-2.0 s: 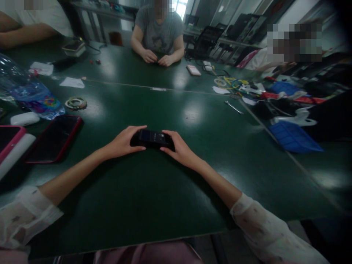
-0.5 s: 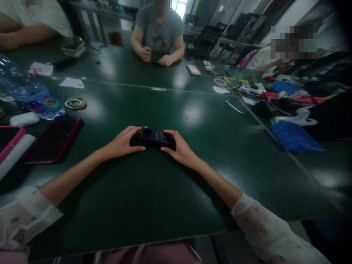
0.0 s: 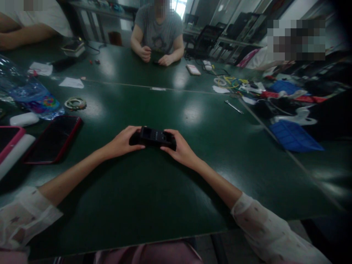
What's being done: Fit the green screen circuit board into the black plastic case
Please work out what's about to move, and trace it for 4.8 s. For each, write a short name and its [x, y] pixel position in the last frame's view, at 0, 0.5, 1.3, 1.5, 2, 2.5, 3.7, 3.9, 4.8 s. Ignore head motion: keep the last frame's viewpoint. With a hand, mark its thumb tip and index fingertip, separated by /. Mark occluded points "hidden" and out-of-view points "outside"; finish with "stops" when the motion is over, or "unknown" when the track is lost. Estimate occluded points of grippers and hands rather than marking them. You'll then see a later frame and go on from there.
black plastic case cover: [157, 137] [160, 135] [184, 120] [183, 123] [183, 122] [183, 122] [183, 122] [183, 122] [165, 126]
right hand: [163, 148]/[164, 131] [164, 146]/[168, 128] [183, 128]/[192, 119] [182, 131]/[192, 118] [183, 130]/[191, 119] [184, 130]/[191, 119] [184, 130]/[191, 119] [184, 130]/[191, 119] [171, 137]/[176, 122]

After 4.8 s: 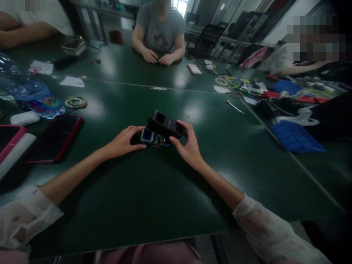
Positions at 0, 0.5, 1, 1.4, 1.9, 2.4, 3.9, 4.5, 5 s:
black plastic case cover: [167, 126] [154, 139] [154, 139] [154, 139] [153, 138] [155, 124] [156, 123] [162, 119] [175, 111]
green circuit board with small screen: [153, 139] hidden hidden hidden hidden hidden hidden [153, 128] [155, 124]
left hand: [144, 146]/[146, 128] [146, 149]/[148, 125] [145, 148]/[147, 127] [145, 148]/[148, 127] [145, 145]/[147, 126] [147, 132]/[148, 116] [148, 131]/[148, 116] [147, 130]/[146, 117] [147, 130]/[149, 116]
right hand: [172, 137]/[177, 121] [163, 149]/[163, 132] [163, 150]/[163, 132] [163, 149]/[163, 132] [163, 146]/[163, 129] [162, 134]/[163, 119] [163, 131]/[165, 117] [165, 127]/[169, 113] [176, 121]/[184, 110]

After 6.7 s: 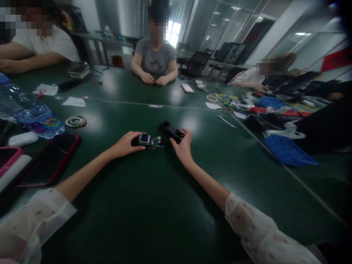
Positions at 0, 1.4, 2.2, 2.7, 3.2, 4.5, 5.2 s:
black plastic case cover: [172, 132] [156, 135] [157, 135] [153, 138] [149, 142] stops
right hand: [173, 139]/[181, 130] [163, 143]/[166, 130] [164, 144]/[167, 129] [162, 146]/[163, 131] [158, 151]/[157, 135] stops

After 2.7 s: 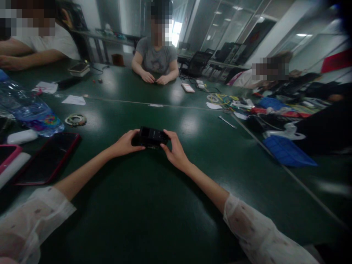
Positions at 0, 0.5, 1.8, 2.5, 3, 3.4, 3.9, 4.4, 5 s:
black plastic case cover: [153, 137] [149, 141] [150, 141] [151, 141] [152, 140] [154, 140] [171, 126] [172, 131] [171, 131]
right hand: [162, 145]/[163, 130] [158, 150]/[157, 134] [158, 151]/[158, 135] [159, 150]/[159, 135] [159, 149]/[160, 135] [160, 148]/[162, 133] [171, 137]/[180, 127] [171, 140]/[183, 125] [172, 139]/[177, 126]

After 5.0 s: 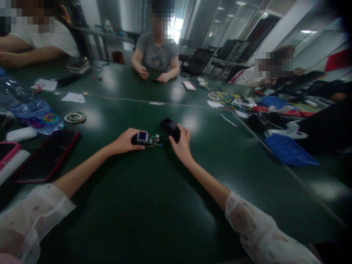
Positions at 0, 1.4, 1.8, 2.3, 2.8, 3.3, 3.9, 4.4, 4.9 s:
black plastic case cover: [172, 129] [163, 127] [152, 135] [148, 141] [149, 140] [149, 140] [150, 140] [151, 139] [153, 136]
right hand: [172, 137]/[178, 124] [169, 138]/[172, 127] [162, 144]/[161, 132] [157, 149]/[155, 137] [157, 150]/[155, 137] [157, 150]/[154, 139] [158, 149]/[156, 138] [159, 147]/[158, 136] [161, 145]/[160, 134]

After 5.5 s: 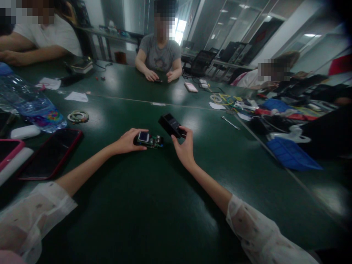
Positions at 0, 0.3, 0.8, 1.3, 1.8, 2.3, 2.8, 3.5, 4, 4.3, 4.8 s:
black plastic case cover: [172, 125] [173, 132] [173, 132] [173, 132] [173, 132] [171, 125] [155, 136] [151, 141] stops
right hand: [175, 136]/[180, 127] [174, 139]/[178, 131] [174, 139]/[178, 131] [174, 139]/[178, 131] [174, 139]/[178, 131] [173, 136]/[180, 127] [163, 146]/[164, 134] [159, 150]/[158, 138] stops

